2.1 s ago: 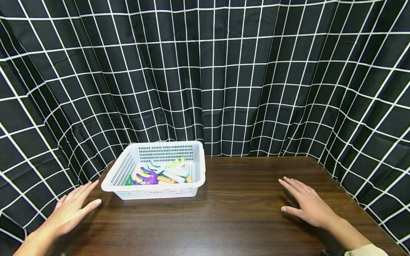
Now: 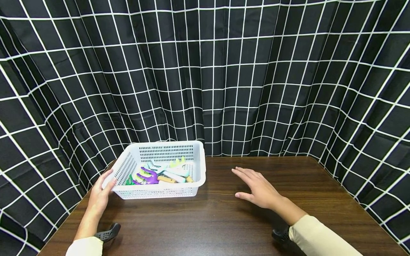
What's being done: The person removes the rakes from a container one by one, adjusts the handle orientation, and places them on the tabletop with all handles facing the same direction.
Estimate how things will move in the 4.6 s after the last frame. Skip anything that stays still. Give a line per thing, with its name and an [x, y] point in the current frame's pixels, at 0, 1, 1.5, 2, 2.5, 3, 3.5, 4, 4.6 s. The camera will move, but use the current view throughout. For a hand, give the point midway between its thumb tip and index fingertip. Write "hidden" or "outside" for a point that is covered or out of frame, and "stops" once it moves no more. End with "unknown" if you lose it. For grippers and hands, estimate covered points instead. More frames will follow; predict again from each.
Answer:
right hand: [237, 183] [216, 175] [205, 169] [196, 165] [187, 160] [182, 160] [180, 158] [176, 163] [175, 170]

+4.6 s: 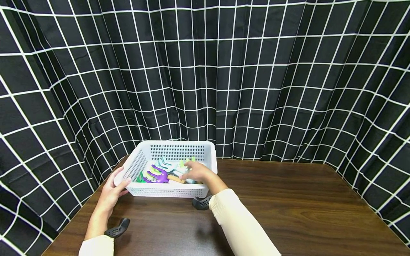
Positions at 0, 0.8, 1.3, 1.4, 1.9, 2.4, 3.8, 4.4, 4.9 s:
light blue rake with white handle: [177, 169] [177, 170] [176, 169] [176, 169] [176, 169] [179, 167] [190, 158] [209, 154] [222, 153]
right hand: [186, 171] [183, 175] [182, 179] [181, 179] [180, 177] [184, 167] [214, 151] [233, 155] [243, 159]

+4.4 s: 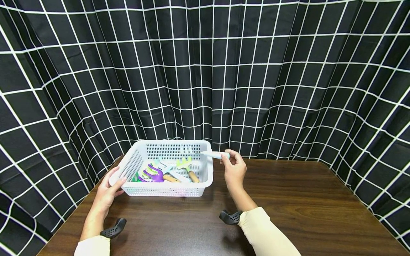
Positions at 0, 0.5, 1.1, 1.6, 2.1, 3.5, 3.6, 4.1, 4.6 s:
light blue rake with white handle: [205, 153] [217, 151] [229, 156] [233, 165] [231, 169] [225, 171] stops
right hand: [228, 153] [238, 157] [245, 163] [246, 170] [241, 178] [231, 183] [231, 183] [231, 173] [222, 161]

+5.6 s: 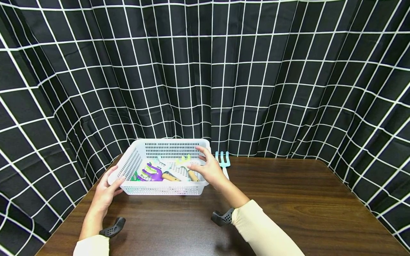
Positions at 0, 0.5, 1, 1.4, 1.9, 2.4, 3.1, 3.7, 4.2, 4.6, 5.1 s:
lime green rake with wooden handle: [188, 169] [188, 169] [188, 169] [188, 169] [186, 167] [190, 166] [187, 163] [184, 163] [192, 165] [193, 165] [204, 160]
right hand: [195, 157] [189, 159] [185, 163] [184, 169] [183, 176] [183, 174] [189, 167] [192, 160] [199, 156] [206, 156] [223, 156]

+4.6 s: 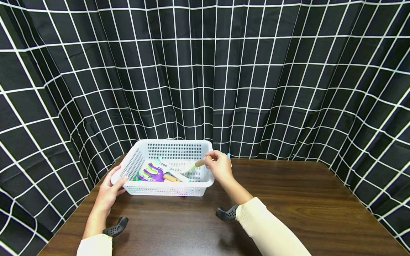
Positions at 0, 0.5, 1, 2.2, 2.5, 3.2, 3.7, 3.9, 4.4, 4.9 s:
lime green rake with wooden handle: [197, 165] [208, 160] [218, 158] [247, 164] [250, 165] [246, 168] stops
right hand: [209, 157] [226, 158] [239, 159] [259, 164] [259, 166] [256, 175] [254, 180] stops

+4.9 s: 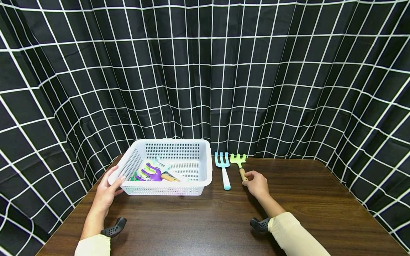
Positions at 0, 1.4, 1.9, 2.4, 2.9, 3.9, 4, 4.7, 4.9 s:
right hand: [249, 180] [230, 160] [216, 157] [201, 162] [185, 167] [179, 170] [179, 171] [178, 176] [177, 177]

